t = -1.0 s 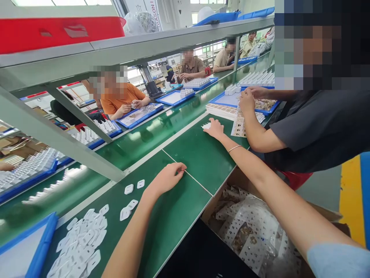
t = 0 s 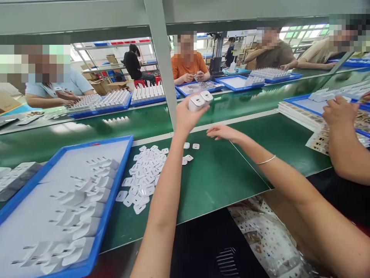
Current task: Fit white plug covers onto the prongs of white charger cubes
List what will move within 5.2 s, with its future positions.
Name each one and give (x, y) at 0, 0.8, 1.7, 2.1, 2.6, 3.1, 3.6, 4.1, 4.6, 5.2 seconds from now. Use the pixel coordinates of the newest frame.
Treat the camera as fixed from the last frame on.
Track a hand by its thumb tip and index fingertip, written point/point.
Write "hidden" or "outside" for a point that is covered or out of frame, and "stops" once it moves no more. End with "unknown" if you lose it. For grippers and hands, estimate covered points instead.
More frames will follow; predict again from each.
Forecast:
pair of white charger cubes: (200, 100) (237, 121) (236, 123) (236, 124) (236, 124) (235, 125) (236, 125) (237, 125) (237, 125) (229, 122)
white square plug cover: (196, 146) hidden (231, 128) (230, 129) (230, 129) (230, 130) (230, 131) (230, 132) (229, 131) (223, 126)
left hand: (208, 109)/(203, 96) (233, 134)/(230, 124) (230, 137)/(226, 128) (231, 138)/(227, 128) (231, 138)/(228, 128) (231, 139)/(228, 129) (231, 140)/(228, 129) (231, 140)/(229, 130) (231, 140)/(228, 129) (229, 132)/(221, 126)
right hand: (208, 134)/(209, 133) (226, 128)/(227, 126) (230, 130)/(229, 127) (230, 131)/(230, 128) (228, 132)/(231, 129) (229, 132)/(231, 129) (229, 133)/(231, 128) (228, 134)/(231, 128) (228, 134)/(231, 129) (229, 120)/(225, 127)

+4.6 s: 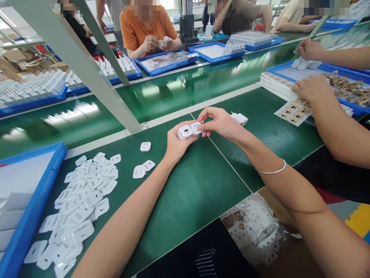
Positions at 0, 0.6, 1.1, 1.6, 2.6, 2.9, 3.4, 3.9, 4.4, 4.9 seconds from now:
pair of white charger cubes: (189, 130) (182, 125) (195, 125) (219, 123) (182, 131) (183, 131) (184, 132) (185, 132) (184, 131) (181, 129)
white square plug cover: (196, 127) (187, 120) (202, 118) (233, 114) (194, 123) (189, 125) (191, 126) (191, 126) (190, 125) (187, 126)
white square plug cover: (149, 164) (149, 164) (151, 168) (191, 119) (181, 129) (182, 130) (184, 132) (184, 132) (183, 131) (178, 130)
left hand: (201, 137)/(197, 123) (197, 128)/(187, 118) unknown
right hand: (196, 130)/(199, 122) (194, 111)/(194, 120) (148, 181)/(147, 168) (193, 127)/(190, 120) (179, 129)/(184, 126) (179, 131)/(185, 123) (180, 133)/(190, 123) (178, 133)/(190, 122) (181, 126)/(188, 122) (174, 140)/(185, 124)

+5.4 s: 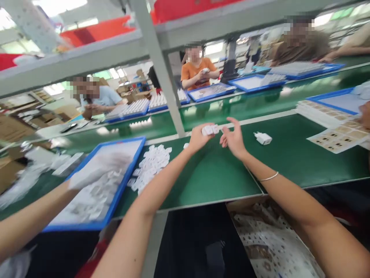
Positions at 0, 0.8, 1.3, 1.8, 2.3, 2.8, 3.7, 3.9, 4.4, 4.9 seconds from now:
pair of white charger cubes: hidden hidden (231, 109) (231, 109) (230, 126) (185, 169) (159, 175) (173, 154) (182, 144) (179, 146)
white square plug cover: hidden hidden hidden hidden hidden hidden (172, 146) (186, 135) (196, 134) (189, 145)
right hand: (223, 126)/(227, 120) (213, 139)/(212, 135) (227, 129)/(225, 131) (247, 121)/(255, 115) (226, 130)/(237, 123) (191, 178)/(186, 156) (175, 149)/(171, 145) (187, 137)/(185, 137) (195, 132)/(195, 133) (190, 143)/(190, 141)

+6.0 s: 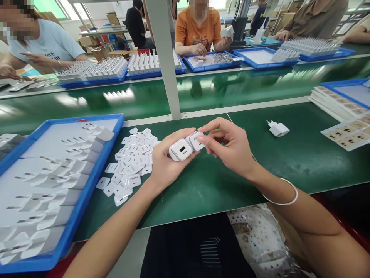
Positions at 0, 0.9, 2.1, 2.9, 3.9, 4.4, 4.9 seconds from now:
pair of white charger cubes: (187, 146) (187, 149) (131, 117) (130, 118) (187, 147) (187, 151) (190, 155)
white square plug cover: (197, 141) (197, 143) (134, 106) (135, 107) hidden hidden (197, 146)
white square plug cover: hidden hidden hidden hidden (189, 146) (190, 150) (191, 156)
left hand: (201, 153)/(197, 134) (199, 154)/(197, 135) (148, 114)/(135, 109) (146, 114)/(134, 113) (193, 150)/(194, 136) (194, 151)/(196, 137) (196, 154)/(200, 141)
right hand: (196, 138)/(202, 138) (195, 141)/(200, 136) (183, 148)/(184, 143) (153, 153)/(154, 150) (191, 150)/(194, 146) (189, 152)/(195, 148) (188, 155)/(203, 145)

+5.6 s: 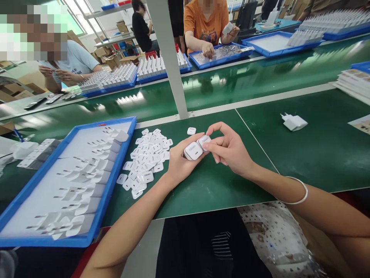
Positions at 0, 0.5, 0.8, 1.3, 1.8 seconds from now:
pair of white charger cubes: (197, 148) (198, 148) (159, 131) hidden hidden
left hand: (208, 153)/(204, 137) (207, 153)/(204, 140) (162, 140)/(162, 123) unknown
right hand: (202, 143)/(209, 138) (199, 154)/(203, 136) (221, 128)/(224, 119) (202, 138)/(203, 136) (202, 140)/(202, 137)

